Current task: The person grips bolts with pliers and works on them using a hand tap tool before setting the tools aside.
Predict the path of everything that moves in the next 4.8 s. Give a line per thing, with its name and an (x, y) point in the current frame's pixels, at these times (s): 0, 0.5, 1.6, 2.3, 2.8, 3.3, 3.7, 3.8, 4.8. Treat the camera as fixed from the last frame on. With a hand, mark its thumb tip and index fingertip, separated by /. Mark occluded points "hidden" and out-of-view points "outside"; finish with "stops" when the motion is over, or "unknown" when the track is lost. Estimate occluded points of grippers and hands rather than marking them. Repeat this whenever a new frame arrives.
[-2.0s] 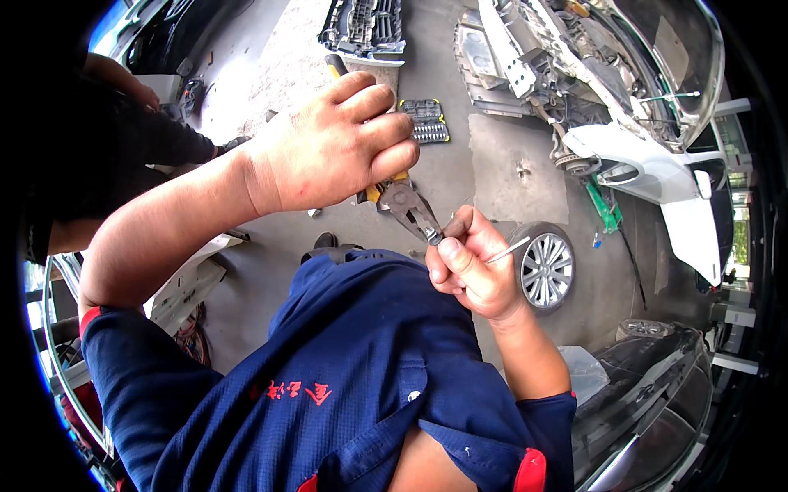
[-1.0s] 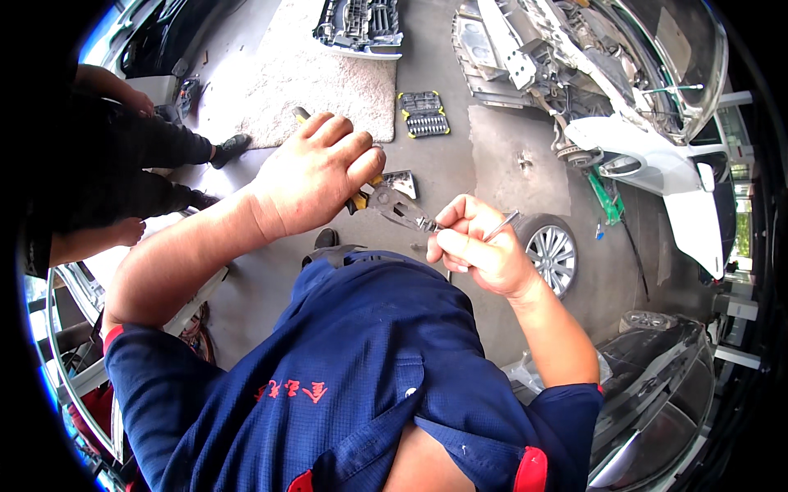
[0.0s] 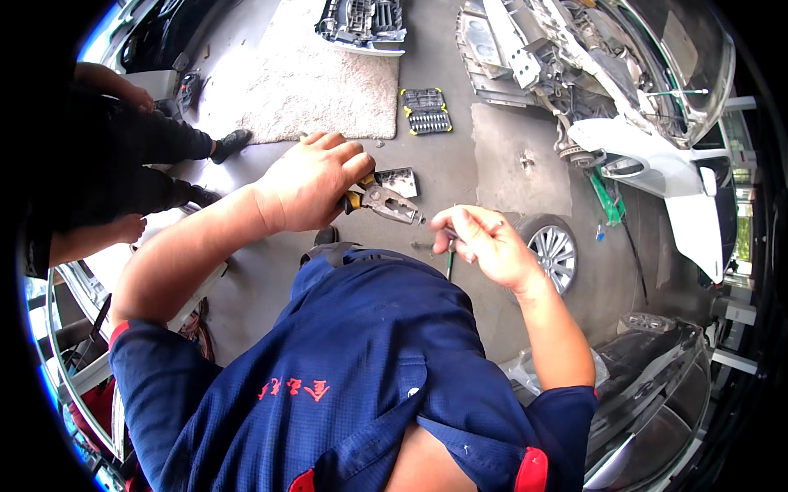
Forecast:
yellow-and-black pliers: (372, 196) (375, 199) (376, 195) (361, 217) (357, 221) (367, 210) (365, 205) (366, 206) hidden
metal T-handle tap tool: (458, 239) hidden (471, 246) (455, 270) (451, 264) (451, 244) (450, 241) (450, 241) (410, 207)
small metal bolt: (422, 220) (417, 226) (426, 231) (416, 233) (416, 222) (414, 228) (416, 226) (417, 230) (381, 199)
left hand: (342, 197)/(363, 171) (352, 184)/(363, 168) (354, 176)/(370, 152) (334, 224)/(346, 203) (334, 241)/(344, 224) (331, 216)/(348, 189) (330, 201)/(348, 176) (330, 201)/(347, 176) unknown
right hand: (449, 219)/(435, 232) (422, 223)/(425, 252) (447, 233)/(440, 223) (422, 247)/(428, 232) (439, 230)/(441, 246) (420, 227)/(427, 248) (430, 225)/(425, 237) (429, 228)/(425, 237) (390, 190)/(395, 211)

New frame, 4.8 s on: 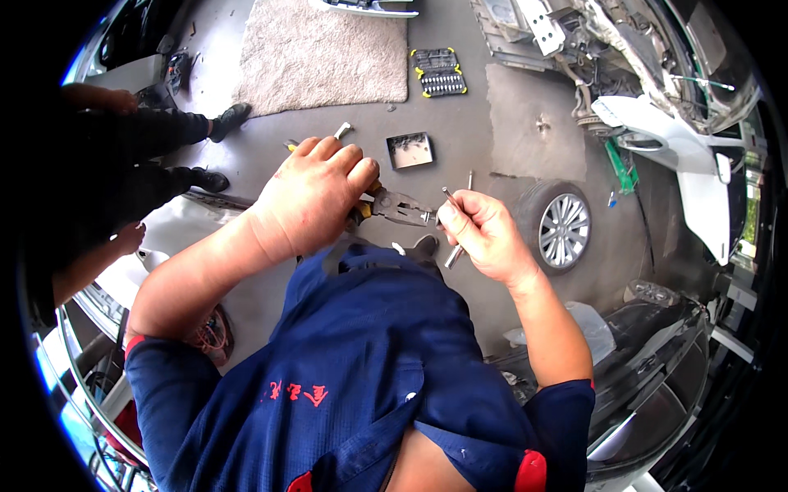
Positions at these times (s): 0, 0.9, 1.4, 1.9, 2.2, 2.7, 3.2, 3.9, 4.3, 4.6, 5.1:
yellow-and-black pliers: hidden (379, 170) (391, 189) (390, 183) (367, 171) (376, 178) stops
metal T-handle tap tool: (463, 226) (433, 156) (411, 176) (438, 176) (438, 184) (457, 193) (517, 211) (461, 128) (440, 69) (437, 65) hidden
right hand: (441, 209)/(445, 229) (425, 154)/(425, 158) (411, 165)/(406, 167) (431, 171)/(428, 174) (430, 180)/(431, 183) (452, 185)/(463, 188) (515, 222)/(518, 218) (516, 237)/(516, 235) (536, 212)/(533, 211) (545, 187)/(542, 186) (559, 196)/(555, 195)

